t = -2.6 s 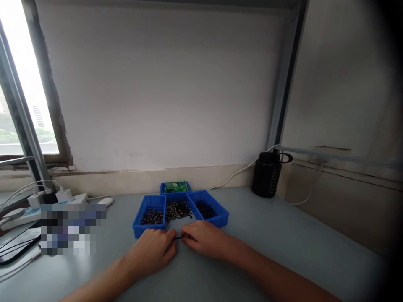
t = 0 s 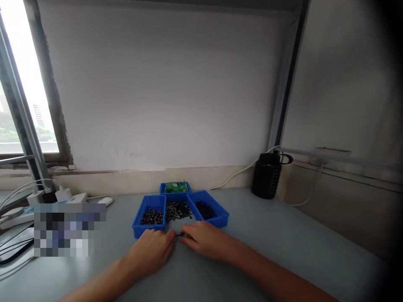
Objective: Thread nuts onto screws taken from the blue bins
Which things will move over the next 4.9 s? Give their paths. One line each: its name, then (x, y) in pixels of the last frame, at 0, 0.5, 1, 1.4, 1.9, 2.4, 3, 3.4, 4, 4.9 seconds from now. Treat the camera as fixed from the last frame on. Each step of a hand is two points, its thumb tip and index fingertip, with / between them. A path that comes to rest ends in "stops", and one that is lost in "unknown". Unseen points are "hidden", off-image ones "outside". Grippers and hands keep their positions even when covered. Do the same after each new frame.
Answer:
thin black screw with nut: (178, 236) (178, 236) (178, 237) (178, 238) (177, 238) (178, 239) (178, 237) (179, 238) (177, 241) (180, 245)
left hand: (172, 240)/(169, 244) (174, 240)/(170, 245) (173, 239)/(170, 245) (175, 240)/(171, 244) (175, 240)/(170, 246) (176, 243)/(171, 246) (176, 242)/(176, 243) (177, 242)/(177, 243) (176, 246)/(174, 249) (174, 254)/(175, 253)
right hand: (182, 240)/(186, 242) (182, 239)/(186, 242) (182, 239)/(186, 243) (183, 238)/(187, 244) (182, 238)/(187, 243) (183, 238)/(186, 244) (182, 240)/(186, 253) (183, 237)/(183, 254) (184, 252)/(186, 253) (180, 249)/(188, 250)

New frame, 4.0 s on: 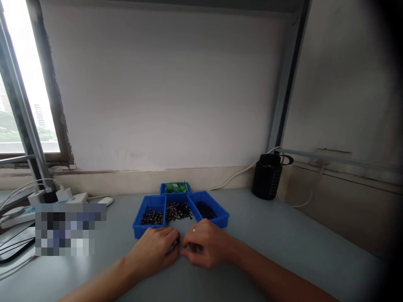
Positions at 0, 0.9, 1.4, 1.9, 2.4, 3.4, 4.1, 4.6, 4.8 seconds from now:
thin black screw with nut: (178, 242) (180, 245) (180, 242) (178, 249) (177, 251) (178, 237) (179, 241) (178, 246) (178, 246)
left hand: (176, 246)/(174, 249) (174, 254)/(175, 254) (175, 250)/(175, 252) (178, 268)/(178, 268) (174, 279)/(175, 271) (175, 244)/(175, 247) (177, 245)/(175, 249) (175, 251)/(174, 253) (175, 251)/(174, 254)
right hand: (184, 253)/(186, 253) (180, 250)/(188, 250) (186, 245)/(191, 250) (184, 251)/(190, 255) (182, 253)/(186, 257) (183, 240)/(186, 246) (182, 245)/(184, 249) (182, 250)/(187, 254) (183, 249)/(188, 253)

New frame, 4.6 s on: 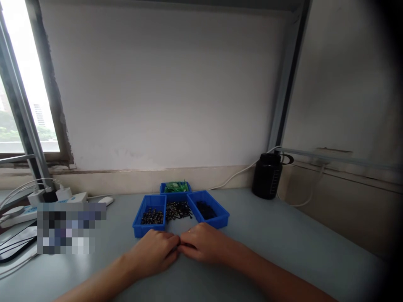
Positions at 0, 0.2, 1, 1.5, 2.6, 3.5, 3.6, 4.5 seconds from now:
right hand: (182, 249)/(188, 253) (183, 248)/(188, 252) (184, 244)/(185, 249) (182, 246)/(186, 248) (183, 241)/(188, 246) (183, 246)/(186, 252) stops

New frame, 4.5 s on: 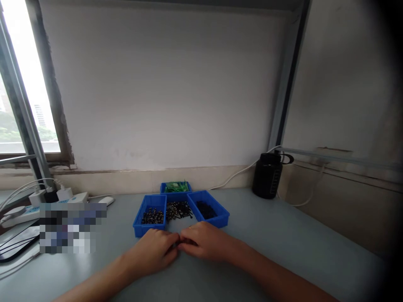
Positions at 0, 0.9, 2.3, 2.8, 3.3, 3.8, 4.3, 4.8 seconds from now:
left hand: (175, 248)/(173, 253) (182, 249)/(181, 253) (177, 244)/(173, 248) (181, 248)/(181, 249) (176, 245)/(173, 250) (177, 247)/(173, 252) (178, 245)/(177, 247) (174, 245)/(175, 247)
right hand: (182, 248)/(186, 249) (185, 248)/(188, 251) (187, 241)/(189, 244) (187, 245)/(187, 248) stops

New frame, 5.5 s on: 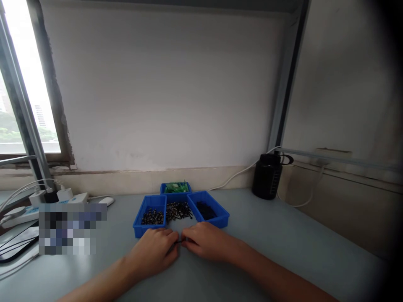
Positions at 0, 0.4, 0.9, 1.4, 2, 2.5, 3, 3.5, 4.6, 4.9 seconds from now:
left hand: (175, 246)/(173, 250) (179, 248)/(177, 252) (174, 246)/(173, 251) (175, 248)/(175, 255) (176, 244)/(172, 250) (180, 251)/(183, 254) (175, 249)/(176, 249) (179, 248)/(176, 249) (182, 252)/(188, 253) (181, 246)/(181, 248)
right hand: (185, 244)/(187, 246) (184, 248)/(188, 251) (186, 246)/(184, 246) (184, 260)/(180, 250) (186, 241)/(183, 244) (185, 249)/(188, 252) (185, 251)/(187, 251) (184, 244)/(187, 250) stops

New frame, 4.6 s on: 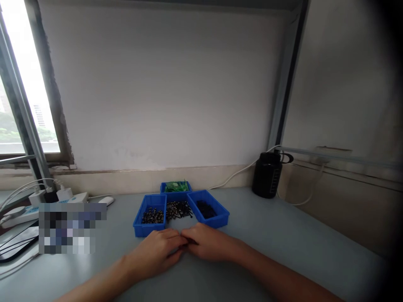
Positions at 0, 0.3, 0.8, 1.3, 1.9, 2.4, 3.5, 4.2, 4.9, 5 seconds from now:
thin black screw with nut: (187, 242) (183, 241) (180, 244) (181, 245) (183, 241) (185, 243) (182, 243) (179, 237) stops
left hand: (182, 251)/(188, 251) (181, 244)/(181, 247) (176, 247)/(173, 253) (177, 250)/(174, 254) (179, 247)/(179, 248) (180, 249)/(180, 252) (178, 249)/(175, 253) (177, 240)/(180, 238) stops

